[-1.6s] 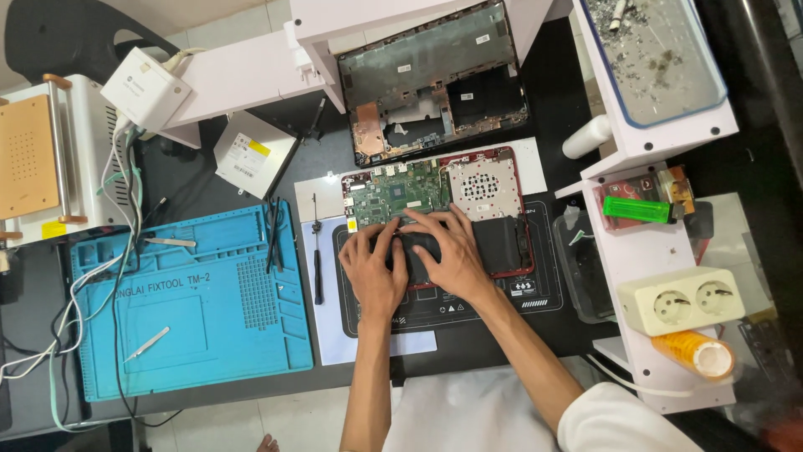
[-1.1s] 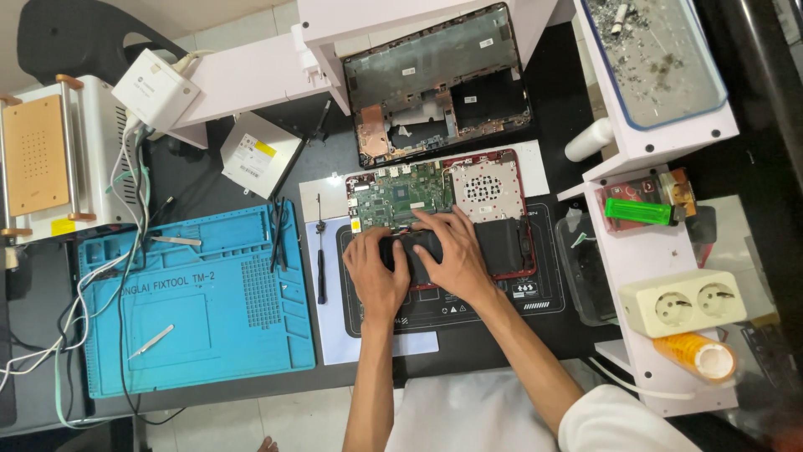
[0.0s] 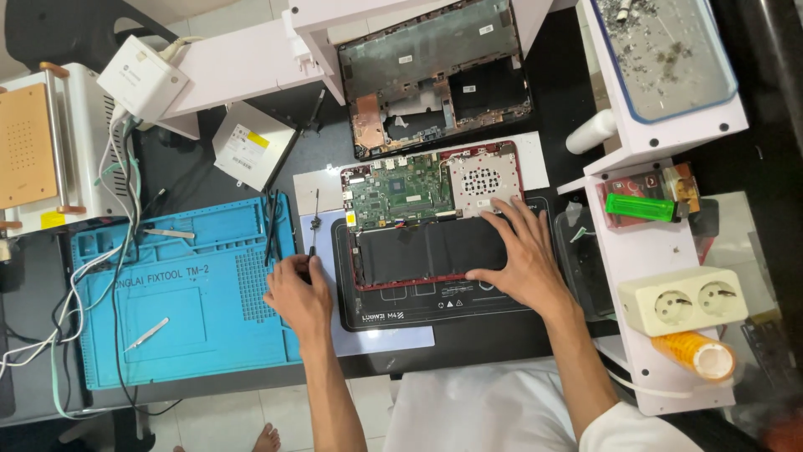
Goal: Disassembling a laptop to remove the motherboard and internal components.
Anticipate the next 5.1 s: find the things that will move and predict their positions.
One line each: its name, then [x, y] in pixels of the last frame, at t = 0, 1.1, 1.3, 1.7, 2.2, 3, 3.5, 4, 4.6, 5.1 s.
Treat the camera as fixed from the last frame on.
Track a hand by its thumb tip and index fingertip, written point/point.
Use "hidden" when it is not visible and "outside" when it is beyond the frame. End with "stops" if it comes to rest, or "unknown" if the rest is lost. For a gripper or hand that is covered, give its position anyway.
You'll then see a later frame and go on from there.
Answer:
black-handled screwdriver: [312, 249] [326, 265] [304, 255] [299, 249] hidden hidden hidden hidden [335, 235] [375, 238]
left hand: [315, 259]/[307, 261] [314, 271]/[309, 267] [286, 270]/[288, 262] [288, 261]/[290, 253] [308, 249]/[317, 245] [300, 250]/[315, 224] [302, 252]/[311, 237] [294, 256]/[316, 222] [325, 240]/[319, 231] [362, 243]/[359, 230]
right hand: [470, 280]/[485, 214] [400, 257]/[394, 251] [398, 257]/[396, 244] [394, 268]/[393, 234] [397, 267]/[394, 233] [397, 266]/[395, 234] [398, 265]/[396, 233] [398, 264]/[395, 233] [403, 259]/[403, 221] [429, 249]/[432, 242]

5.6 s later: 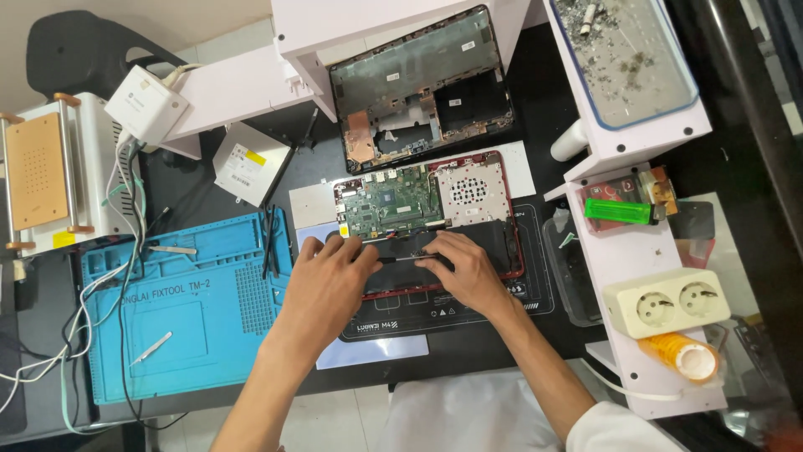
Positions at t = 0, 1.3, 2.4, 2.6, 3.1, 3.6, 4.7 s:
left hand: [372, 270]/[367, 263] [463, 210]/[468, 203] [508, 209]/[503, 207] [516, 209]/[511, 206] [524, 213]/[528, 205] [547, 204]/[549, 213] [540, 204]/[536, 203]
right hand: [422, 264]/[428, 254] [490, 244]/[514, 210] [491, 247]/[514, 213] [489, 248]/[513, 214] [490, 252]/[505, 221] stops

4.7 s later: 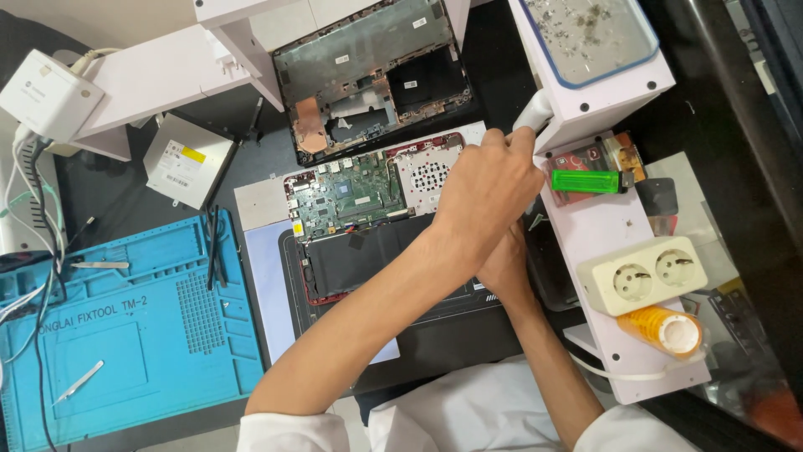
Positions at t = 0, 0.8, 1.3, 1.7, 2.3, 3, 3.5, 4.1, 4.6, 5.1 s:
black-handled screwdriver: hidden hidden hidden hidden hidden hidden hidden [386, 233] [363, 240] [414, 212]
left hand: [506, 179]/[502, 179] [501, 186]/[503, 175] [496, 198]/[492, 189] [500, 192]/[500, 176] [497, 195]/[491, 193] [476, 195]/[469, 192] [451, 205]/[450, 198] [376, 229]/[361, 226] [352, 242]/[343, 241] [405, 212]/[394, 213]
right hand: [457, 236]/[472, 201] [459, 236]/[473, 199] [458, 233]/[475, 197] [459, 233]/[473, 200] [459, 236]/[477, 203] [461, 237]/[477, 207] [470, 231]/[476, 212] [449, 231]/[450, 223] [469, 225]/[479, 204] [474, 221]/[479, 204]

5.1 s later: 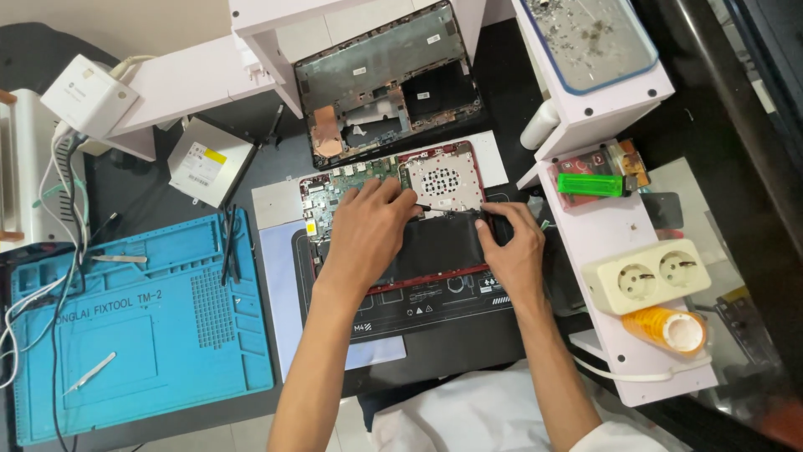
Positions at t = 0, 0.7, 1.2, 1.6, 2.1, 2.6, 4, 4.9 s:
black-handled screwdriver: [424, 208] [453, 205] [440, 211] [432, 200] [465, 184] [328, 215] [180, 241] [245, 271]
left hand: [415, 208]/[405, 208] [412, 218]/[406, 214] [410, 220]/[402, 218] [397, 215]/[389, 213] [415, 205]/[411, 202] [330, 231]/[326, 226] [211, 266]/[212, 269] [265, 295]/[261, 299]
right hand: [481, 222]/[487, 206] [464, 226]/[463, 212] [473, 217]/[475, 214] [490, 212]/[492, 207] [493, 216]/[496, 216] [429, 218]/[430, 216] [268, 193]/[259, 188] [440, 277]/[434, 212]

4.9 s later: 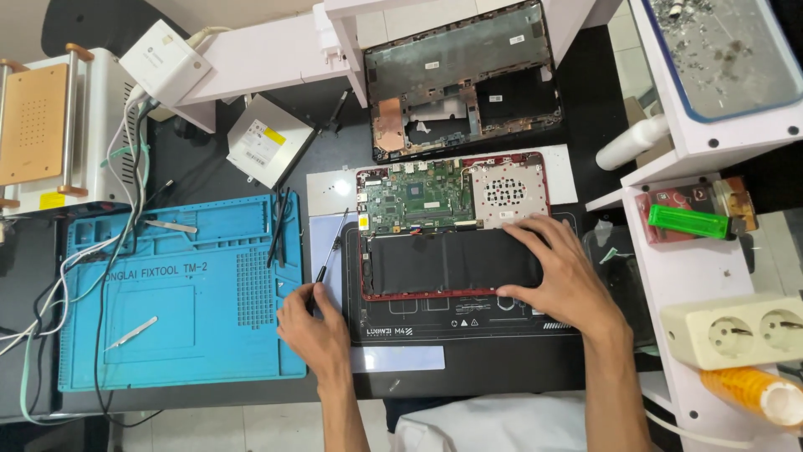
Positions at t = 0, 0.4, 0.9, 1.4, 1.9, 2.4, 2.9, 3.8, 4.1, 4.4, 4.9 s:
black-handled screwdriver: [324, 267] [340, 267] stops
flat black laptop battery: [450, 261] [449, 263] [444, 249] [450, 94] [449, 68] [461, 79] stops
left hand: [320, 286]/[315, 289] [370, 273]/[349, 256] [357, 250]/[355, 249] [377, 115]/[368, 106] [389, 91]/[370, 79] [388, 137]/[391, 124] [451, 241]/[451, 221] [439, 243]/[439, 225] [427, 242]/[425, 224] [435, 240]/[430, 215] [436, 240]/[431, 218]
right hand: [504, 295]/[509, 226] [502, 298]/[509, 231] [529, 241]/[545, 207] [533, 68]/[549, 35] [509, 54]/[541, 15] [515, 114]/[516, 79] [499, 237]/[498, 207] [497, 244]/[501, 212] [483, 247]/[491, 210] [478, 251]/[487, 209] [473, 255]/[488, 206]

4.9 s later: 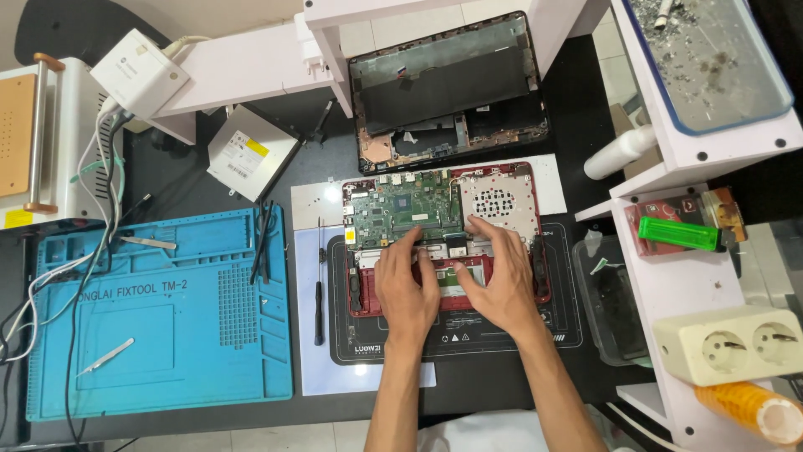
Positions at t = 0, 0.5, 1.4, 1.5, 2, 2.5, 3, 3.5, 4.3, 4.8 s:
black-handled screwdriver: [319, 291] [319, 291] [319, 291] [319, 291] [319, 291] [319, 291] [319, 291] [319, 291] [319, 291] [320, 261]
thin white antenna cable: [462, 175] [462, 175] [460, 177] [459, 178] [461, 175] [463, 175] [483, 171] [485, 159] [520, 146] [520, 129]
left hand: [422, 253]/[416, 230] [420, 251]/[414, 228] [419, 249]/[415, 228] [419, 249]/[415, 228] [419, 249]/[415, 229] [420, 249]/[416, 228] [420, 249]/[416, 228] [420, 247]/[416, 227] [422, 245]/[417, 226] [339, 261]/[321, 245]
right hand: [459, 267]/[474, 217] [458, 269]/[473, 214] [447, 200]/[458, 205] [448, 199]/[459, 200] [463, 186]/[463, 169] [465, 178]/[463, 173] [481, 173]/[479, 169] [475, 155]/[478, 150] [541, 139]/[545, 135] [409, 204]/[414, 186]

